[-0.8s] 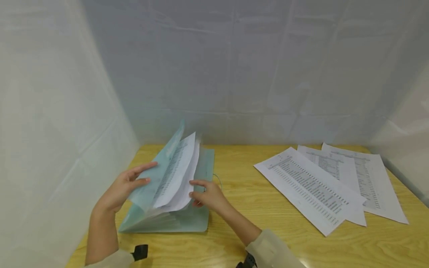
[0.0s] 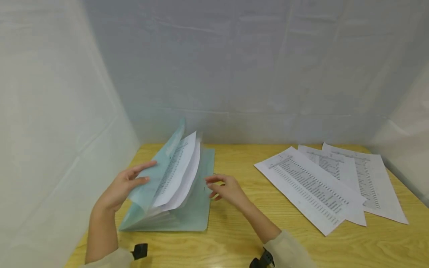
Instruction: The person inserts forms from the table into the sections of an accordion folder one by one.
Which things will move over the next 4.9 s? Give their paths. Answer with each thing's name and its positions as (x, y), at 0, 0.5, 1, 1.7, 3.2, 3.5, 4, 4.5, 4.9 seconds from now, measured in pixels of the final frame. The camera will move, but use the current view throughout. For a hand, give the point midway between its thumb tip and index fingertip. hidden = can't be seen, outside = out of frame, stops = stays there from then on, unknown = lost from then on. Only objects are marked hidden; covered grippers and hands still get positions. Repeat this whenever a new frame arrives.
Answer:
right hand: (202, 181) (233, 171) (275, 162) (322, 167) (330, 184) (330, 185) (331, 187) (327, 186) (322, 187)

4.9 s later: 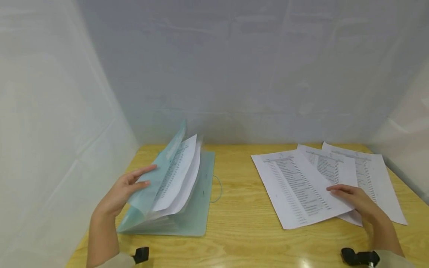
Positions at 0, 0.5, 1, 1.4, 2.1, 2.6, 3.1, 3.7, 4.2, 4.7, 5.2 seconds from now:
printed paper form: (298, 185) (292, 184) (291, 184) (291, 182) (282, 178) (274, 173) (262, 171) (247, 171) (237, 173) (231, 171) (223, 171)
right hand: (320, 187) (313, 188) (310, 190) (311, 187) (302, 181) (295, 176) (284, 172) (270, 171) (260, 170) (252, 168) (246, 171)

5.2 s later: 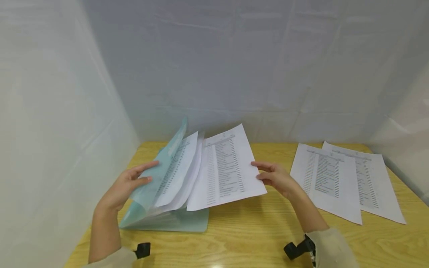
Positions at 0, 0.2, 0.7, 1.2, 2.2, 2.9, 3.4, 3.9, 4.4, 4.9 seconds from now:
printed paper form: (224, 169) (221, 169) (216, 172) (211, 175) (202, 179) (199, 180) (197, 181) (197, 182) (194, 184) (192, 184)
right hand: (247, 169) (245, 170) (239, 175) (232, 179) (217, 180) (210, 181) (205, 181) (199, 183) (193, 185) (189, 188)

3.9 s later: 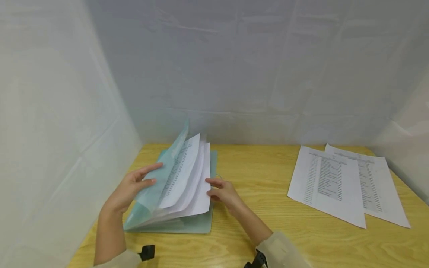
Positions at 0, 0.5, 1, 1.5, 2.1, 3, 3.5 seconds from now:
right hand: (201, 184) (195, 187) (191, 189) (191, 190) (200, 187) (237, 173) (269, 166)

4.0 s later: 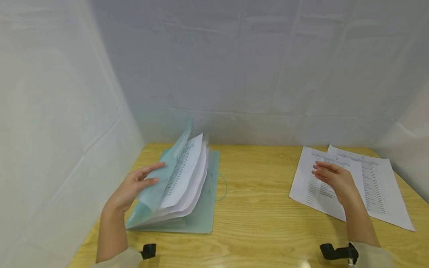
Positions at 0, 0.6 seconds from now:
right hand: (307, 164) (333, 170)

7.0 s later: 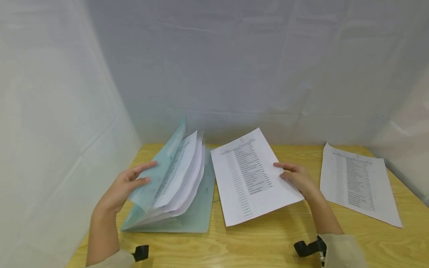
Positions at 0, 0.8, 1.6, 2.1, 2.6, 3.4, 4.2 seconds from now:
printed paper form: (252, 176) (251, 173) (241, 176) (234, 176) (222, 177) (214, 180) (207, 181)
right hand: (270, 168) (269, 166) (257, 168) (250, 170) (243, 174) (235, 178) (224, 177)

